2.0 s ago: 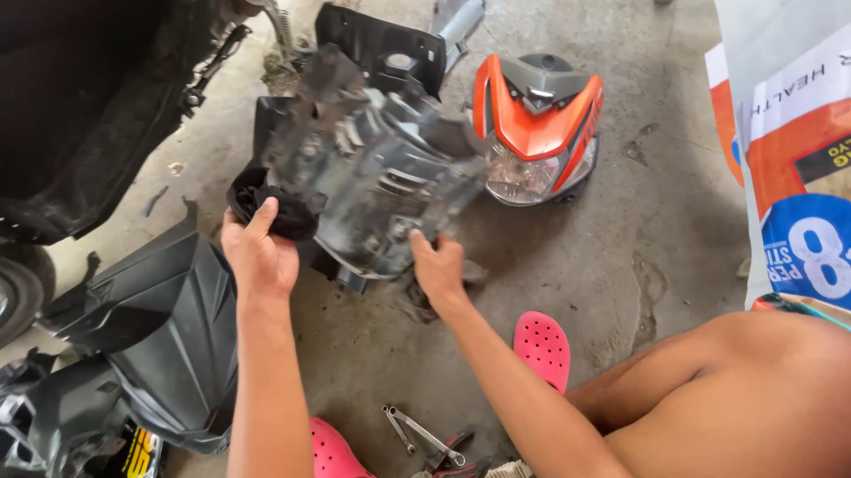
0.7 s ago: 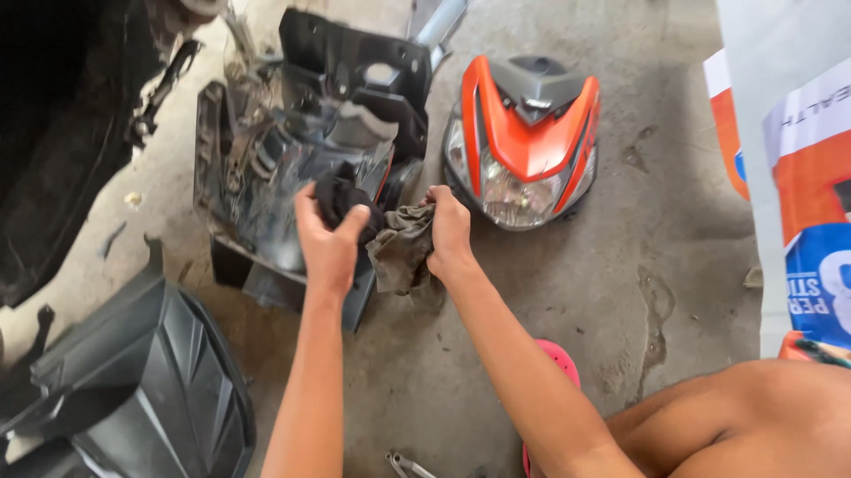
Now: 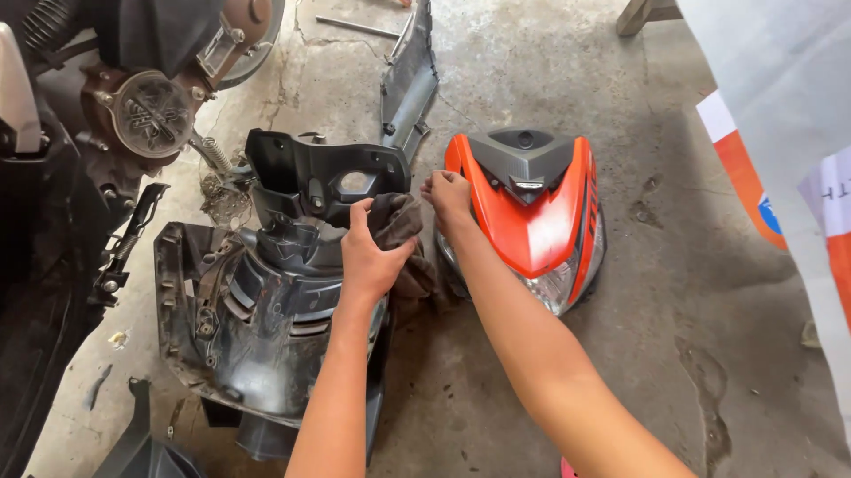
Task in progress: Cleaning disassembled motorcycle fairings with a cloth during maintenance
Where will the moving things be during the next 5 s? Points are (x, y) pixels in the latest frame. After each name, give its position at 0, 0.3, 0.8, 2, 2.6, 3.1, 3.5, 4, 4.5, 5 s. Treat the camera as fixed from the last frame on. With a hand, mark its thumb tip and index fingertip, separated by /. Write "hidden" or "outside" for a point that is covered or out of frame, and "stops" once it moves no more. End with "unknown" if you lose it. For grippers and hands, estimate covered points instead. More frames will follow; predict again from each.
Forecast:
black cloth: (376, 216) (379, 173) (376, 165) (266, 310) outside outside outside outside outside outside
dirty gray rag: (403, 239) (403, 218) (399, 217) (350, 265) outside outside outside outside outside (452, 475)
long black side fairing: (410, 77) (410, 77) (403, 83) (488, 142) (394, 273) (437, 329) (422, 320) (417, 380) (417, 380) (424, 349)
left hand: (410, 237)/(374, 199) (413, 212)/(374, 181) (410, 212)/(377, 189) (359, 241)/(302, 227) (363, 475)/(311, 456) outside outside outside outside outside
right hand: (433, 176)/(433, 174) (411, 167)/(409, 167) (396, 174)/(399, 175) (477, 260)/(469, 264) (441, 419)/(430, 415) (438, 457)/(438, 447) (444, 463)/(445, 430) (484, 436)/(494, 429) (434, 464)/(460, 426) (436, 450)/(440, 437)

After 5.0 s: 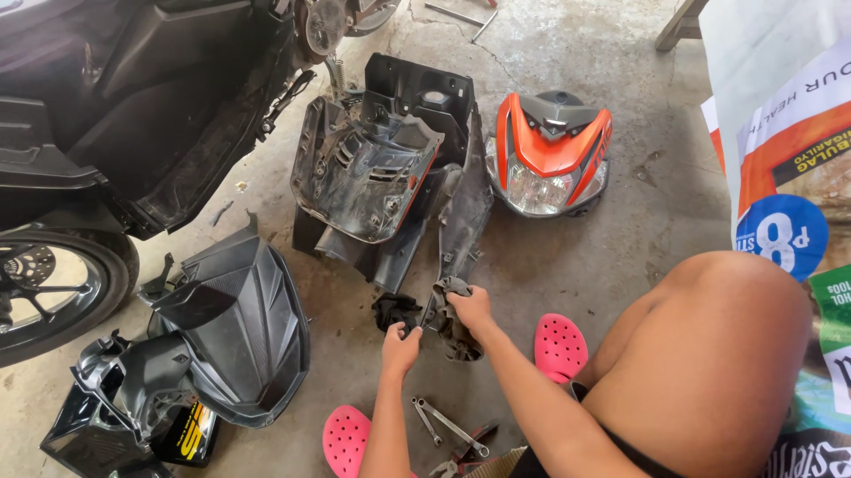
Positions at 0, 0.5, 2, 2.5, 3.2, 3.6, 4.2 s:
dirty gray rag: (456, 319) (438, 314) (540, 186) (532, 194) (571, 178) (548, 199) (508, 256)
long black side fairing: (464, 212) (460, 212) (513, 161) (503, 177) (521, 182) (498, 190) (371, 172)
left hand: (420, 327)/(402, 324) (412, 306)/(409, 280) (373, 313)/(419, 271) (391, 311)/(421, 284) (412, 321)/(449, 261) (383, 329)/(423, 267) (284, 331)/(313, 260)
right hand: (450, 294)/(454, 293) (449, 290)/(455, 292) (487, 214)/(481, 194) (488, 213)/(481, 202) (560, 155)/(566, 147) (545, 169)/(549, 158) (452, 278)/(456, 254)

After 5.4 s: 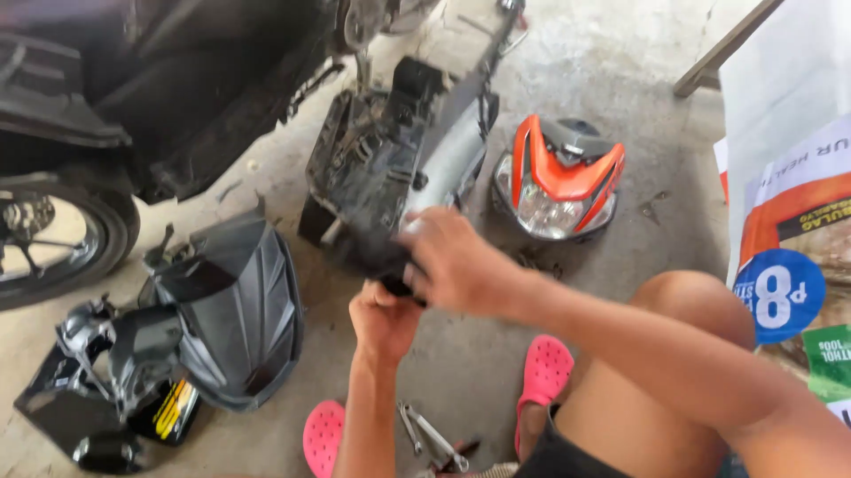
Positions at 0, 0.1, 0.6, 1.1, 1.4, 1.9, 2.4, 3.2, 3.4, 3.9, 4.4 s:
black cloth: (386, 259) (385, 268) (457, 199) (437, 223) (431, 214) (490, 281) (425, 321) (374, 271) (410, 286) (432, 308) (432, 276)
long black side fairing: (452, 146) (473, 142) (490, 143) (504, 130) (483, 119) (467, 125) (455, 128) (492, 127) (458, 133) (406, 150) (442, 158)
left hand: (384, 303)/(388, 267) (386, 303)/(392, 274) (402, 304)/(415, 248) (395, 297)/(416, 244) (394, 298)/(406, 247) (374, 311)/(390, 248) (359, 321)/(386, 248) (374, 265)/(375, 249) (379, 259)/(391, 300) (443, 284)/(426, 246) (394, 259)/(447, 264)
right hand: (400, 269)/(402, 235) (406, 285)/(386, 269) (497, 203)/(487, 188) (447, 260)/(441, 237) (457, 251)/(435, 222) (486, 268)/(482, 269) (425, 312)/(420, 312) (486, 208)/(484, 200) (463, 244)/(460, 229) (450, 268)/(470, 272) (459, 269)/(436, 256)

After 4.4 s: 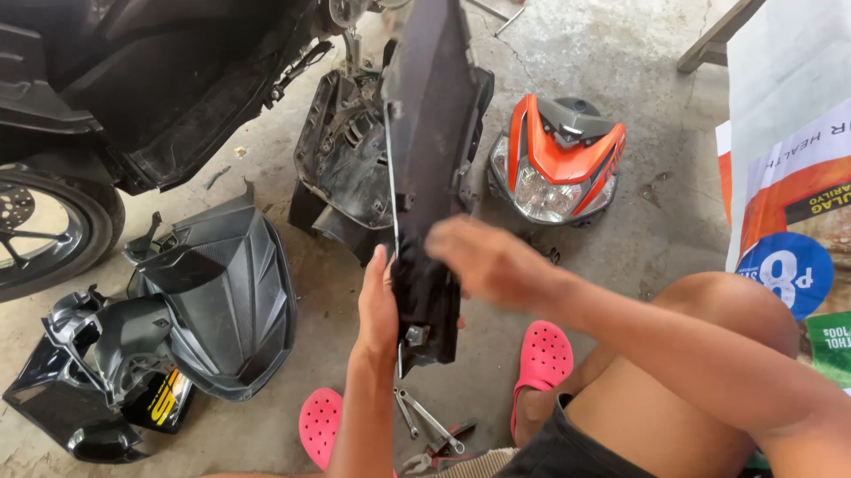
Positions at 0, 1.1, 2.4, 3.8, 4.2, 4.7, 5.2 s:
black cloth: (423, 266) (417, 293) (450, 199) (424, 315) (444, 325) (449, 219) (447, 230)
long black side fairing: (432, 139) (440, 139) (398, 145) (352, 148) (368, 146) (403, 146) (456, 146)
left hand: (383, 248)/(440, 251) (395, 258)/(426, 259) (371, 246)/(426, 235) (385, 291)/(385, 243) (396, 287)/(398, 240) (411, 297)/(422, 251) (418, 244)/(457, 243)
right hand: (450, 259)/(426, 245) (432, 310)/(415, 281) (455, 209)/(451, 187) (451, 340)/(425, 300) (461, 334)/(434, 314) (463, 218)/(444, 191) (468, 251)/(442, 202)

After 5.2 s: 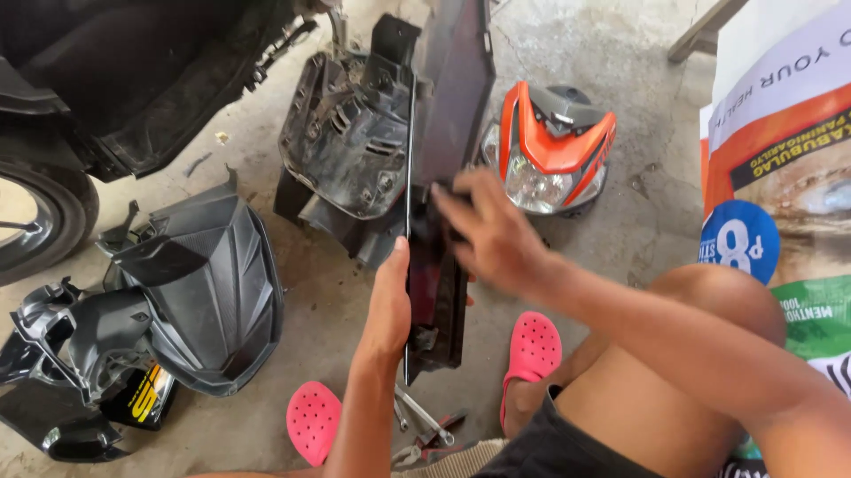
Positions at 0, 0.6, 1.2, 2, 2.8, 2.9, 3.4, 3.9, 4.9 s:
black cloth: (439, 219) (460, 213) (523, 120) (526, 125) (410, 243) (424, 277) (424, 229) (435, 248) (467, 191)
long black side fairing: (448, 133) (474, 140) (494, 177) (490, 195) (447, 265) (460, 232) (474, 273) (473, 250) (495, 266)
left hand: (409, 234)/(448, 233) (440, 264)/(456, 253) (460, 323)/(478, 275) (466, 282)/(444, 217) (386, 234)/(420, 236) (401, 260)/(421, 250) (449, 307)/(421, 231) (455, 298)/(454, 279) (461, 312)/(459, 242)
right hand: (459, 241)/(433, 191) (488, 187)/(468, 177) (532, 120)/(535, 102) (512, 129)/(530, 111) (426, 242)/(412, 224) (420, 286)/(417, 280) (447, 225)/(444, 213) (439, 258)/(447, 255) (491, 183)/(477, 186)

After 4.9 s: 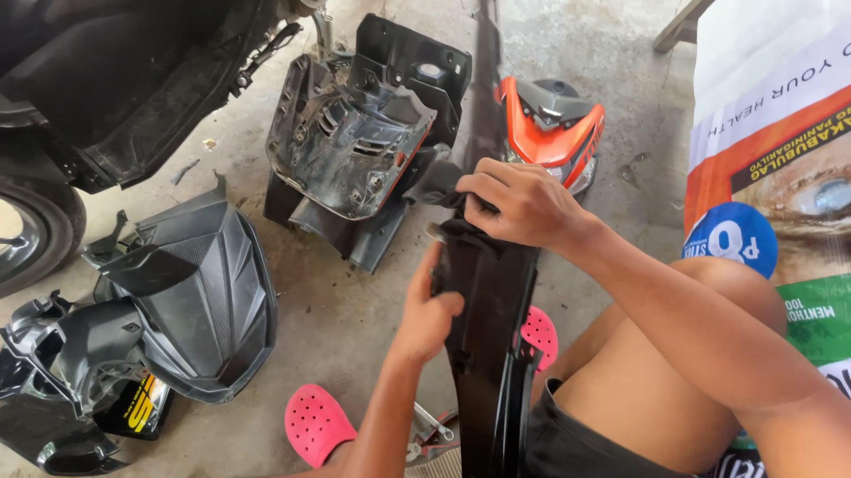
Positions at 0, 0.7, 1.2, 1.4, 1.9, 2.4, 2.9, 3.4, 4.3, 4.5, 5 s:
black cloth: (452, 193) (414, 261) (430, 217) (423, 198) (419, 218) (457, 170) (434, 220) (501, 142) (520, 101) (534, 87) (539, 103)
long black side fairing: (485, 266) (448, 279) (442, 265) (430, 260) (426, 264) (452, 257) (445, 267) (477, 261) (485, 264) stops
left hand: (454, 313)/(449, 243) (418, 303)/(419, 243) (437, 269)/(427, 242) (424, 266)/(412, 241) (425, 265)/(405, 226) (453, 275)/(428, 226) (438, 271)/(421, 226) (446, 295)/(456, 244) (452, 300)/(465, 240) (452, 299)/(462, 242) (456, 295)/(464, 249)
right hand: (476, 184)/(461, 187) (444, 278)/(441, 262) (431, 248)/(445, 248) (437, 219)/(450, 214) (438, 237)/(438, 238) (446, 193)/(453, 191) (427, 250)/(430, 251) (509, 131)/(513, 126) (522, 115)/(521, 95) (537, 86)/(546, 60) (523, 128)/(556, 77)

